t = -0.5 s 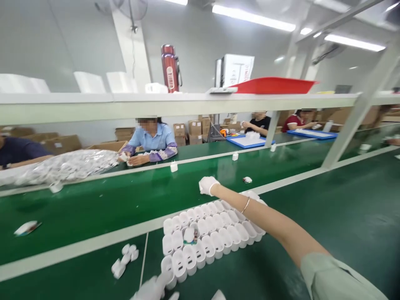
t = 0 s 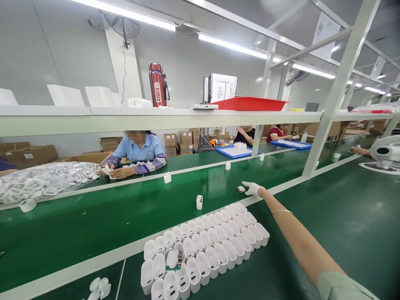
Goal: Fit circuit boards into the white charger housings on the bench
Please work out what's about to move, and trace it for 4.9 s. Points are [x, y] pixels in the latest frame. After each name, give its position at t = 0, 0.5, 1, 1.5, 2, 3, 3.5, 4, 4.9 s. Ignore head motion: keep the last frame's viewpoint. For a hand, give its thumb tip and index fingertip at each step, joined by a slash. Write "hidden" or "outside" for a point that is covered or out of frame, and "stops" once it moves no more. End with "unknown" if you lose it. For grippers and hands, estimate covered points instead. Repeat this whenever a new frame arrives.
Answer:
green and white circuit board: [241, 189] [229, 186] outside outside outside outside outside hidden hidden
white charger housing: [159, 291] outside outside outside outside outside outside [161, 220] [213, 203]
white charger housing: [148, 275] [148, 275] [148, 275] [148, 275] [148, 275] [148, 275] [148, 275] [146, 291] outside
right hand: [236, 184]/[236, 182] [226, 184]/[225, 183] outside outside outside outside outside [167, 212]/[169, 206] [127, 230]/[133, 226]

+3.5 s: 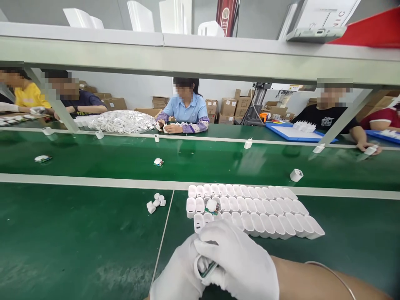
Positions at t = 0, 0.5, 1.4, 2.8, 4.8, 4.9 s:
white charger housing: [204, 267] [210, 171] [293, 171] stops
white charger housing: [191, 207] [189, 215] [183, 228] [194, 246] hidden [205, 274]
green and white circuit board: [159, 163] [159, 163] [162, 172] [210, 242] [204, 276] [204, 276]
left hand: [212, 249]/[212, 235] [191, 225]/[192, 215] [192, 228]/[188, 220] [191, 252]/[205, 241] unknown
right hand: [203, 280]/[205, 262] [207, 168]/[209, 164] [175, 170]/[178, 169] [206, 264]/[212, 265] [208, 293]/[188, 262] [208, 269]/[194, 269]

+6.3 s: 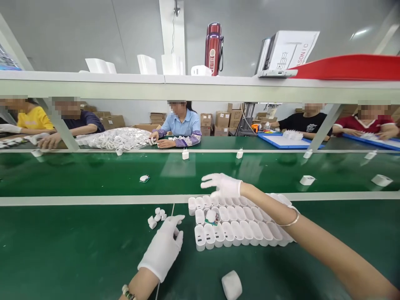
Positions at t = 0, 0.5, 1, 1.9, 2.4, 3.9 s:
green and white circuit board: [212, 217] [214, 218] [217, 220] [202, 258] [200, 263] [196, 277]
white charger housing: [224, 205] [238, 188] stops
white charger housing: [192, 205] [191, 205] [185, 230] [190, 266] [191, 264] [190, 270]
left hand: [185, 228]/[184, 222] [196, 204]/[194, 202] [190, 235]/[187, 219] [185, 253]/[189, 230] [185, 253]/[195, 231] [189, 261]/[185, 232]
right hand: [213, 198]/[208, 190] [214, 217]/[211, 211] [216, 211]/[208, 208] [207, 275]/[203, 264] [199, 287]/[203, 272] [202, 263]/[209, 267]

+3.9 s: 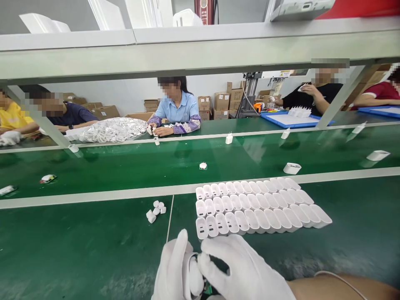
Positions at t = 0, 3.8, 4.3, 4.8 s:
white charger housing: [189, 277] [239, 161] [257, 166] [257, 166]
green and white circuit board: [203, 166] [203, 166] [218, 168] [238, 172]
left hand: [188, 263]/[181, 234] [199, 248]/[205, 237] unknown
right hand: [203, 263]/[211, 268] [218, 157]/[221, 159] unknown

